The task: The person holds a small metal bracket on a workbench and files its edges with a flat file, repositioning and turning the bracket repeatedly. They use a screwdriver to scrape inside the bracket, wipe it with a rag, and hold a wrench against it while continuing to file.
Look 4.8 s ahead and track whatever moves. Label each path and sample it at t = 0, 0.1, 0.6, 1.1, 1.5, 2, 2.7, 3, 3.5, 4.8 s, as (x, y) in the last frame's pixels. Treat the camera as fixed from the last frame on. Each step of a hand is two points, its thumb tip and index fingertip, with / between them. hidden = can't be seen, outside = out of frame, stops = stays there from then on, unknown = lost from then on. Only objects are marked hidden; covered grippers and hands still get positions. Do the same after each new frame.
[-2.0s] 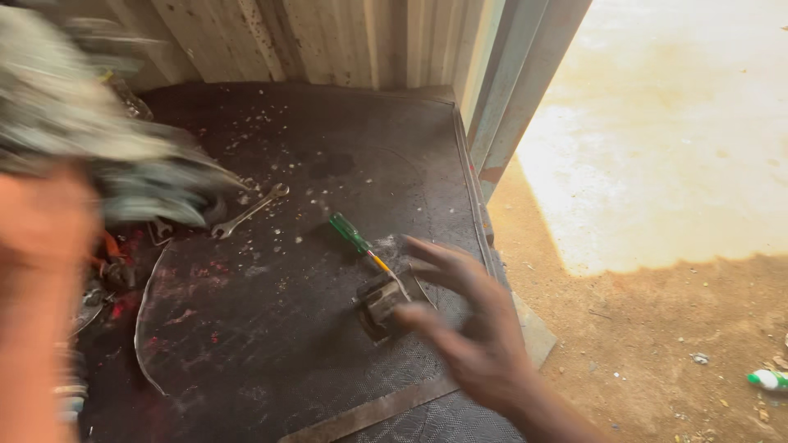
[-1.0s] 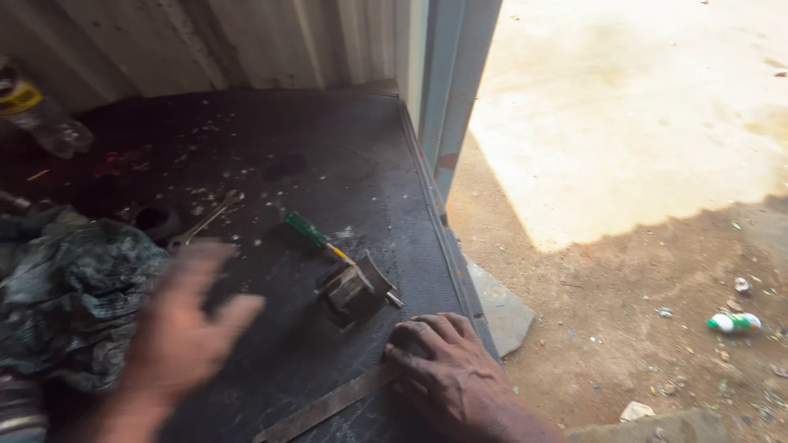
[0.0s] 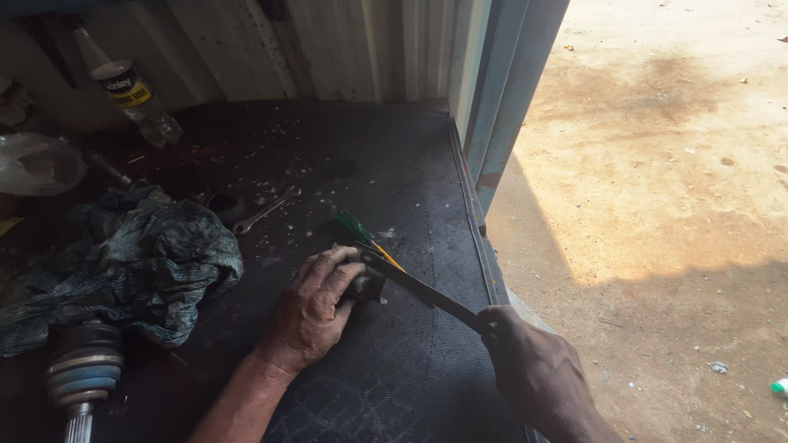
small metal bracket: (362, 281) (366, 279) (340, 309) (371, 306) (373, 307) (375, 305) (373, 304) (370, 303) (367, 298) (374, 300)
long flat steel blade (file): (449, 305) (471, 291) (520, 291) (538, 276) (552, 325) (505, 337) (446, 367) (455, 317) (423, 374) (414, 364)
left hand: (352, 299)/(366, 264) (354, 302)/(361, 263) (356, 334)/(300, 271) (389, 347)/(329, 262) (389, 340)/(334, 265) (388, 337)/(333, 259) (388, 337)/(333, 256) (383, 334)/(332, 252) (378, 326)/(332, 257) (376, 323)/(336, 261)
right hand: (488, 342)/(485, 325) (492, 322)/(494, 298) (502, 331)/(512, 330) (513, 301)/(483, 304) (446, 320)/(446, 306) (433, 324)/(433, 320) (398, 337)/(395, 332) (399, 302)/(399, 297) (380, 337)/(369, 320) (391, 349)/(384, 328)

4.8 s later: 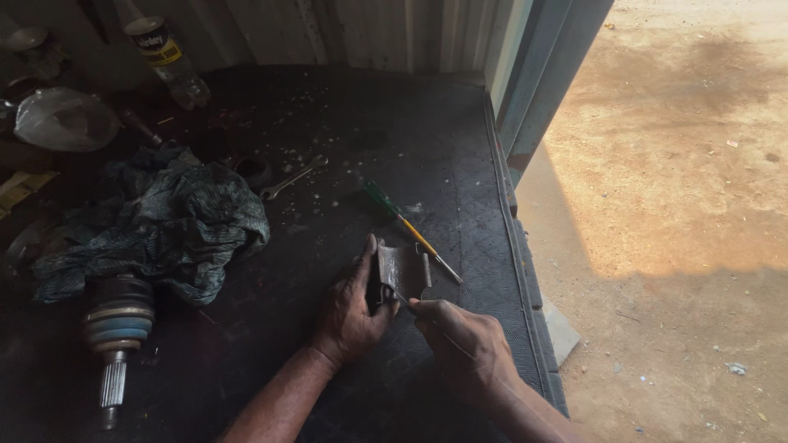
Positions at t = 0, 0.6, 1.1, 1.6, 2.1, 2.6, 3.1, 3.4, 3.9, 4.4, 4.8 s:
small metal bracket: (400, 273) (398, 273) (396, 275) (395, 276) (393, 280) (381, 282) (375, 281) (377, 282) (384, 272) (383, 268) (386, 276)
long flat steel blade (file): (446, 337) (476, 323) (493, 319) (567, 369) (542, 381) (458, 384) (418, 387) (425, 394) (408, 374) (431, 361) (435, 369)
left hand: (402, 295)/(364, 232) (395, 300)/(364, 230) (393, 304)/(362, 231) (411, 319)/(365, 232) (394, 317)/(375, 245) (389, 321)/(361, 250) (381, 314)/(355, 244) (381, 312)/(346, 237) (380, 319)/(349, 238) (381, 315)/(354, 238) (387, 314)/(363, 240)
right hand: (418, 322)/(413, 301) (431, 287)/(428, 276) (431, 280)/(432, 274) (464, 327)/(472, 304) (442, 338)/(448, 323) (406, 350)/(398, 314) (370, 330)/(365, 297) (373, 339)/(363, 309) (376, 322)/(362, 291) (377, 309)/(366, 276) (379, 318)/(372, 291)

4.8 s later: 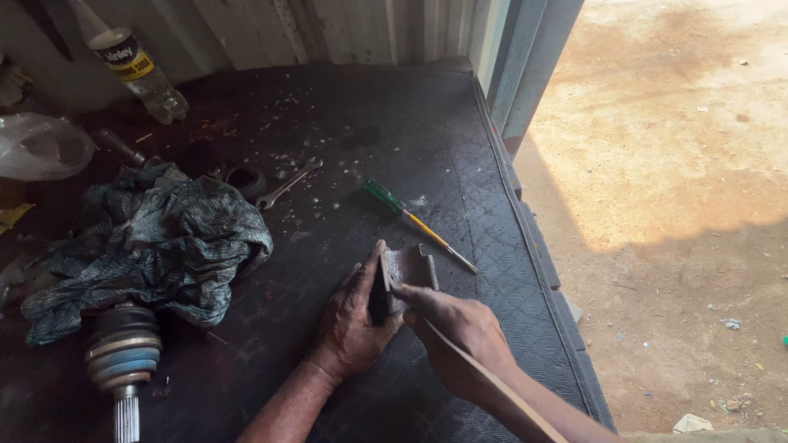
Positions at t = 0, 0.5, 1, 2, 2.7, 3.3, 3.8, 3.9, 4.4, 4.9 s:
long flat steel blade (file): (470, 362) (458, 385) (455, 370) (451, 366) (460, 357) (474, 387) (542, 364) (549, 364) (521, 345) (507, 352)
right hand: (405, 317)/(394, 291) (418, 331)/(404, 301) (427, 321)/(402, 292) (418, 309)/(402, 287) (421, 301)/(404, 278) (413, 330)/(402, 294) (468, 311)/(464, 291) (472, 307)/(467, 289) (434, 283)/(430, 271) (428, 299)/(424, 283)

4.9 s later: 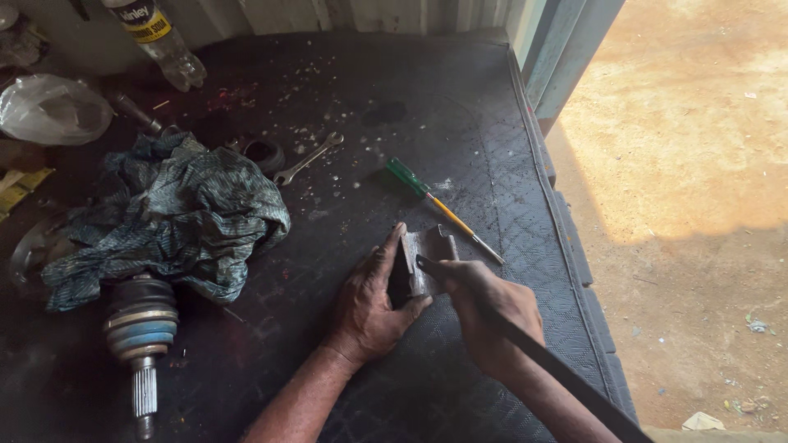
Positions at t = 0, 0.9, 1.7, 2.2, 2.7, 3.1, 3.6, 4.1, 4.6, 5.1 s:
long flat steel blade (file): (532, 348) (513, 352) (508, 353) (520, 344) (523, 332) (504, 336) (546, 322) (534, 240) (486, 219) (486, 219)
open-ended steel wrench: (309, 159) (309, 159) (309, 159) (309, 159) (309, 159) (309, 159) (309, 159) (309, 159) (317, 151) (318, 187)
left hand: (432, 300)/(396, 221) (430, 297)/(394, 219) (429, 298)/(393, 219) (429, 296)/(390, 217) (429, 298)/(392, 217) (429, 296)/(391, 217) (426, 295)/(389, 218) (423, 305)/(385, 217) (323, 165)/(313, 146) (321, 186)/(306, 190)
right hand: (450, 288)/(446, 270) (455, 278)/(451, 255) (443, 279)/(431, 258) (458, 259)/(453, 233) (458, 255)/(454, 231) (433, 271)/(428, 259) (472, 236)/(469, 215) (492, 258)/(533, 306) (489, 235)/(513, 250) (507, 236)/(518, 229)

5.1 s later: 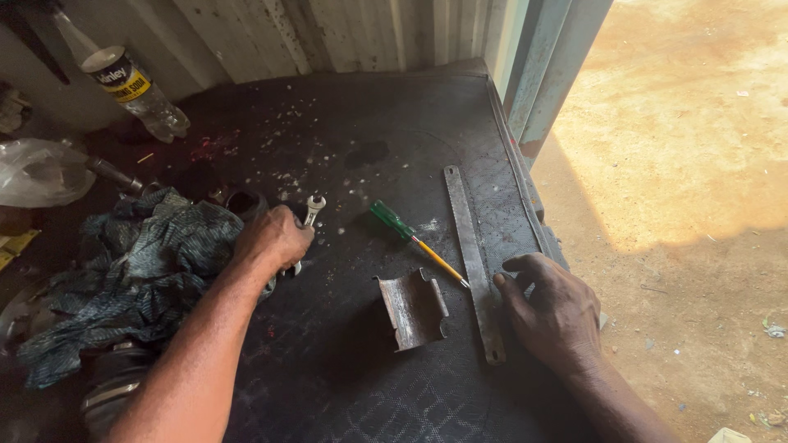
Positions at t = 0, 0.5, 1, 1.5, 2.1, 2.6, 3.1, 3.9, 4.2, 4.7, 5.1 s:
open-ended steel wrench: (305, 231) (420, 328) (605, 335) (438, 349) (528, 311) (439, 332) (492, 303) (435, 301) (427, 313) (430, 342) (434, 320)
left hand: (308, 231)/(294, 235) (417, 339)/(390, 284) (422, 357)/(370, 269) (421, 354)/(366, 270) (420, 353)/(368, 266) (419, 350)/(363, 264) stops
right hand: (498, 278)/(508, 268) (427, 394)/(412, 390) (558, 377)/(529, 373) (444, 386)/(468, 400) (498, 347)/(486, 358) (443, 365)/(473, 382) (468, 346)/(471, 356) (439, 346)/(468, 365) (434, 360)/(457, 374) (431, 379)/(455, 396) (432, 362)/(457, 379)

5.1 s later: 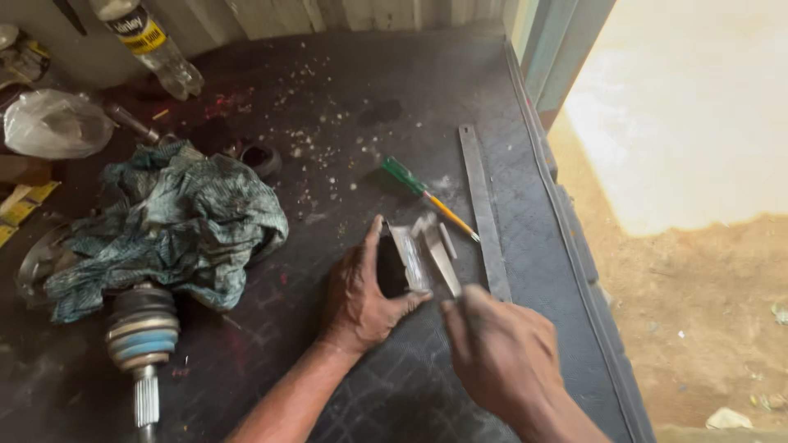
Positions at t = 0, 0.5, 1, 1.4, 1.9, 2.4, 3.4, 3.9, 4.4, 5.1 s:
long flat steel blade (file): (484, 214) (484, 214) (484, 214) (481, 209) (553, 262) (483, 324) (475, 316) (516, 209) (494, 195) (494, 195)
open-ended steel wrench: (446, 268) (434, 287) (477, 193) (382, 193) stops
green-handled screwdriver with yellow shaft: (432, 199) (432, 199) (432, 199) (432, 199) (432, 199) (432, 199) (432, 199) (432, 199) (440, 186) (529, 332)
right hand: (443, 306)/(467, 324) (438, 316)/(463, 335) (464, 210)/(486, 233) (476, 212)/(499, 187) (558, 287)/(558, 264) (535, 366)/(480, 299) (483, 332)/(448, 280) (482, 209)/(478, 179) (433, 189)/(445, 183) (565, 364)/(533, 331)

